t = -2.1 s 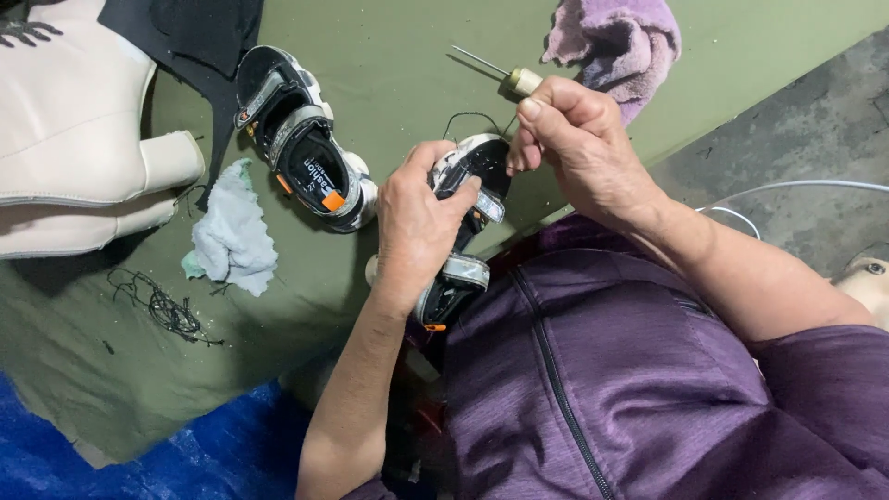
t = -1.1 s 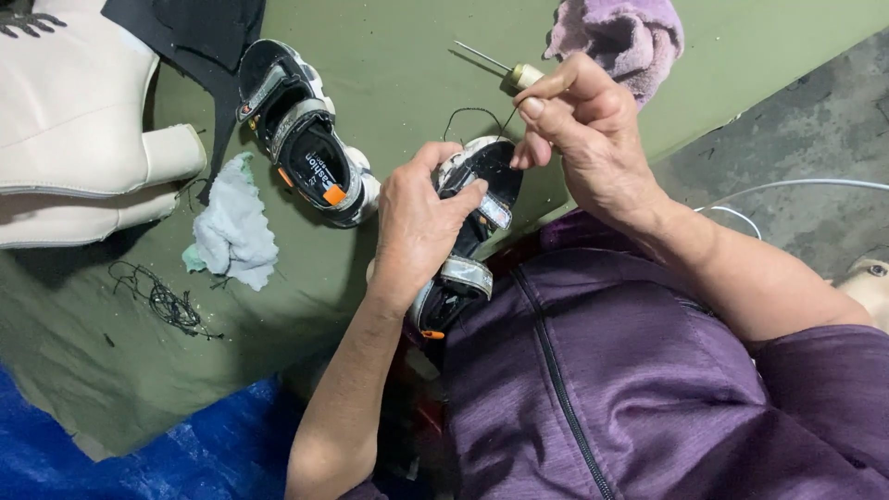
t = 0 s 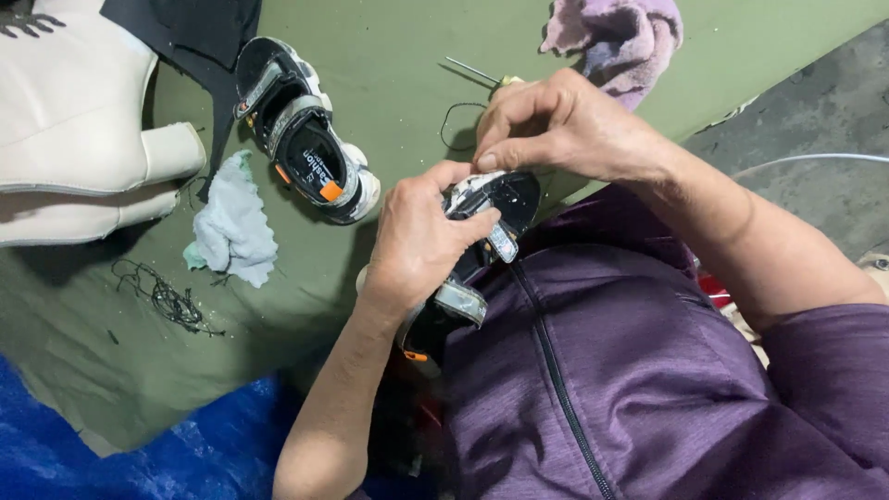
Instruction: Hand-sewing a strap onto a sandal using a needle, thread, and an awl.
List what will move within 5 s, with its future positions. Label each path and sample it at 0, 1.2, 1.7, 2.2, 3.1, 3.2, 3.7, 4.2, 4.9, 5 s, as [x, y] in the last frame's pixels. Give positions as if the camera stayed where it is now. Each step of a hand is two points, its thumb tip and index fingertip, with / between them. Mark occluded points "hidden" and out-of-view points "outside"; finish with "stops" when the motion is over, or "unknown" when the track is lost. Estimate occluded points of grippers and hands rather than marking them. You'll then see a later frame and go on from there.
black child's sandal with silver straps: [465, 257] [425, 218] [442, 196] [465, 239] [460, 243] [460, 244] [460, 239] [465, 252] [471, 266] [470, 266]
black sewing thread: [451, 136] [460, 146] [455, 122] [449, 127] [473, 118] [474, 117] [479, 124] [476, 142] stops
left hand: [494, 214]/[479, 176] [483, 223]/[487, 234] [463, 181]/[467, 148] [486, 205]/[474, 164] [461, 197]/[444, 147] [460, 195]/[438, 146] [455, 193]/[429, 145] [465, 206]/[453, 160] [476, 213]/[468, 169] [474, 215]/[467, 170]
right hand: [478, 171]/[479, 167] [495, 188]/[472, 186] [477, 141]/[485, 149] [468, 142]/[476, 152] [475, 211]/[484, 177] [471, 200]/[487, 191] [499, 176]/[508, 183] [499, 173]/[494, 179] [535, 123]/[535, 124] [536, 119]/[534, 124]

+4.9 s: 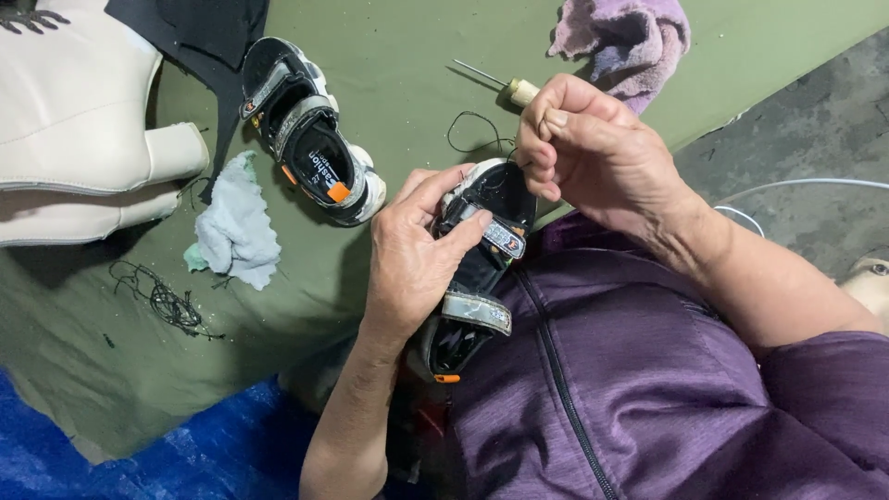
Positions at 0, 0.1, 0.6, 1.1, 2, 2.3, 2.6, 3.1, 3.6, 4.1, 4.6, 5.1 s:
black child's sandal with silver straps: [478, 267] [477, 267] [463, 239] [478, 260] [433, 195] [432, 199] [433, 197] [456, 215] [468, 249] [495, 283] [508, 310] [549, 360]
black sewing thread: [493, 142] [492, 142] [488, 142] [492, 140] [455, 121] [453, 125] [454, 124] [458, 114] [454, 130] [467, 148] [516, 155] [546, 208]
left hand: [484, 214]/[476, 170] [482, 216]/[474, 171] [466, 206]/[452, 160] [481, 211]/[457, 179] [473, 193]/[484, 197] [452, 183]/[488, 154] [457, 189]/[477, 158] [469, 177]/[456, 139] [475, 204]/[466, 172] [507, 233]/[489, 193] [512, 262]/[482, 225] [556, 314]/[534, 278]
right hand: [547, 124]/[546, 125] [547, 120]/[545, 125] [569, 141]/[561, 153] [544, 128]/[552, 76] [521, 138]/[503, 110] [507, 164]/[501, 159] [501, 139]/[498, 139] [477, 105]/[485, 116] [476, 110]/[482, 118] [511, 75]/[510, 81] [545, 256]/[539, 245] [625, 280]/[625, 277]

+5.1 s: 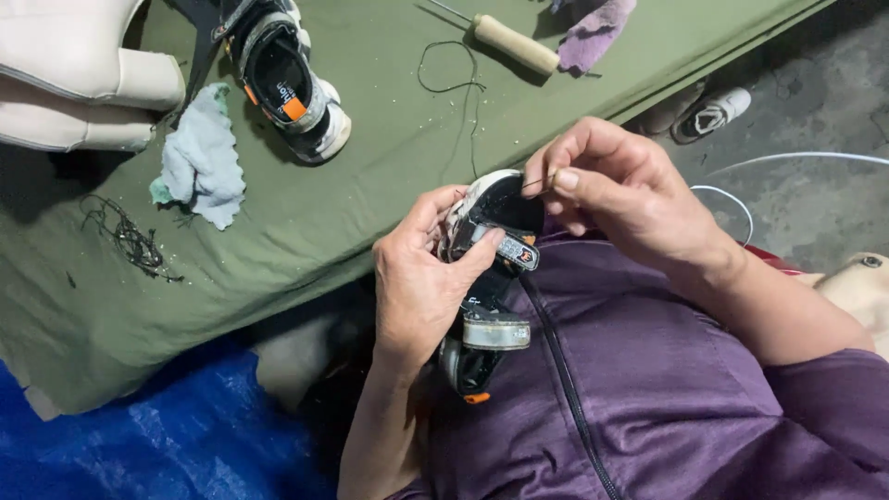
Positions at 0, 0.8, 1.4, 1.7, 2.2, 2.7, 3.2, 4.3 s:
black child's sandal with silver straps: [489, 283] [511, 306] [503, 309] [503, 312] [501, 314] [507, 316] [518, 318] [471, 270]
black sewing thread: [474, 100] [475, 127] [468, 124] [467, 126] [467, 127] [469, 127] [463, 140] [467, 129]
left hand: [497, 234]/[474, 196] [518, 258]/[501, 225] [511, 258]/[492, 229] [512, 265]/[501, 229] [510, 267]/[502, 235] [531, 281]/[486, 238] [539, 283]/[497, 243] [495, 282]/[507, 293]
right hand: [555, 177]/[557, 178] [581, 191]/[579, 194] [543, 241]/[531, 228] [549, 230]/[535, 238] [543, 225]/[536, 238] [547, 194]/[533, 194] [513, 235]/[517, 238] [537, 209]/[530, 220]

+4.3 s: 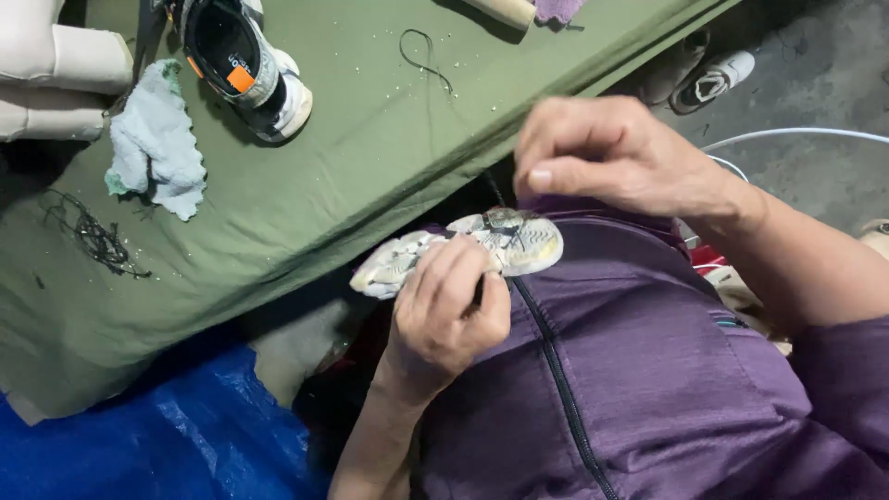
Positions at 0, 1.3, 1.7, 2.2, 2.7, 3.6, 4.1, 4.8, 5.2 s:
black child's sandal with silver straps: [456, 253] [424, 248] [424, 248] [477, 286] [479, 300] [469, 305] [469, 298] [473, 292] [472, 285]
black sewing thread: [447, 89] [469, 113] [470, 111] [471, 111] [472, 108] [471, 122] stops
left hand: [483, 266]/[495, 277] [489, 271]/[496, 275] [485, 265]/[491, 270] [489, 265]/[472, 233] [486, 260]/[476, 214] [471, 263]/[461, 225] [473, 251]/[451, 211] [473, 245]/[451, 206] [467, 237]/[442, 203]
right hand: [529, 182]/[521, 196] [515, 218]/[520, 228] [522, 196]/[502, 134] [487, 202]/[498, 208] [481, 185]/[488, 192] [496, 195]/[494, 191] [484, 216]/[499, 210] [495, 194]/[506, 199] [496, 254]/[491, 216]

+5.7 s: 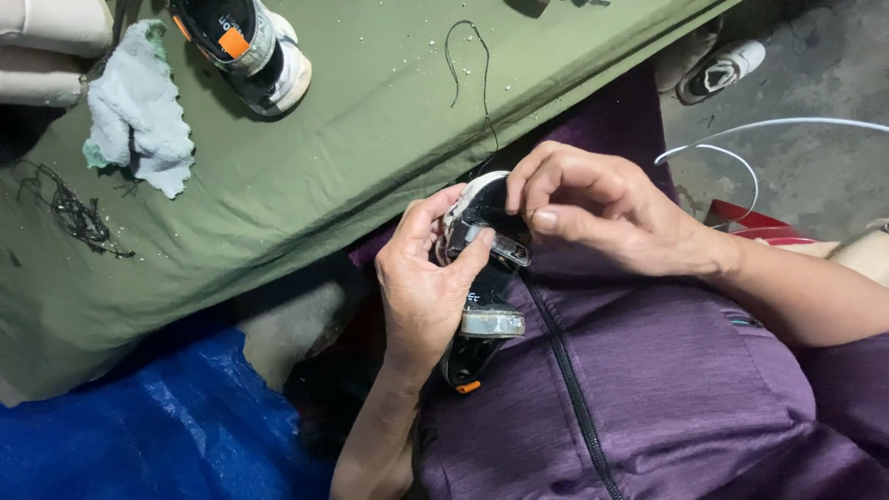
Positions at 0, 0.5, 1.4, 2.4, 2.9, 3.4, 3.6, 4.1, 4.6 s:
black child's sandal with silver straps: [485, 278] [492, 279] [490, 276] [386, 187] [402, 180] [412, 183] [422, 187] [431, 192] [396, 155]
black sewing thread: [486, 108] [489, 109] [487, 113] outside [386, 23] [391, 17] [408, 12] [431, 11] outside
left hand: [489, 233]/[467, 191] [495, 235]/[479, 196] [498, 231]/[482, 187] [443, 205]/[423, 174] [392, 104]/[386, 87] [400, 95]/[394, 83] [412, 100]/[406, 87] [425, 102]/[423, 90] [380, 55]/[378, 54]
right hand: [535, 218]/[535, 223] [548, 171]/[547, 174] [603, 136]/[535, 152] [440, 77]/[364, 95] [410, 37]/[433, 43] outside/[447, 26] outside outside outside

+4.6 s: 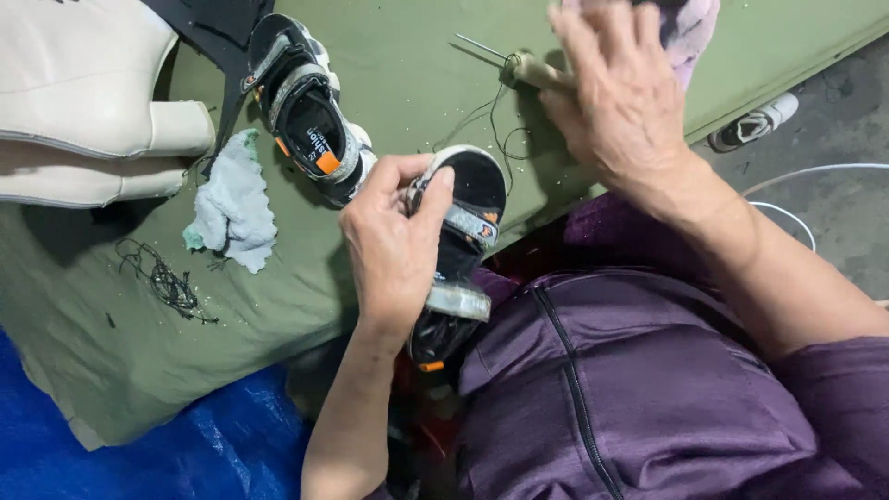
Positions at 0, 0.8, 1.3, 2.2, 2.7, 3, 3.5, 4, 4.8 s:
black child's sandal with silver straps: [456, 254] [459, 220] [460, 225] [466, 225] [471, 227] [474, 227] [475, 227] [475, 225] [480, 215]
wooden-handled awl: [535, 71] [567, 143] [527, 187] [528, 185] [542, 193] [548, 187] [546, 188] [544, 191] [550, 137]
left hand: [443, 174]/[440, 170] [437, 143]/[430, 143] [435, 154]/[423, 152] [446, 159]/[431, 147] [461, 170]/[438, 151] [465, 170]/[437, 149] [466, 168]/[435, 150] [457, 156]/[438, 147] [447, 137]/[450, 145]
right hand: [550, 88]/[565, 5] [615, 161]/[584, 135] [549, 208]/[529, 165] [549, 205]/[532, 162] [558, 216]/[542, 170] [564, 211]/[548, 164] [566, 210]/[551, 165] [562, 205]/[554, 168] [556, 160]/[546, 127]

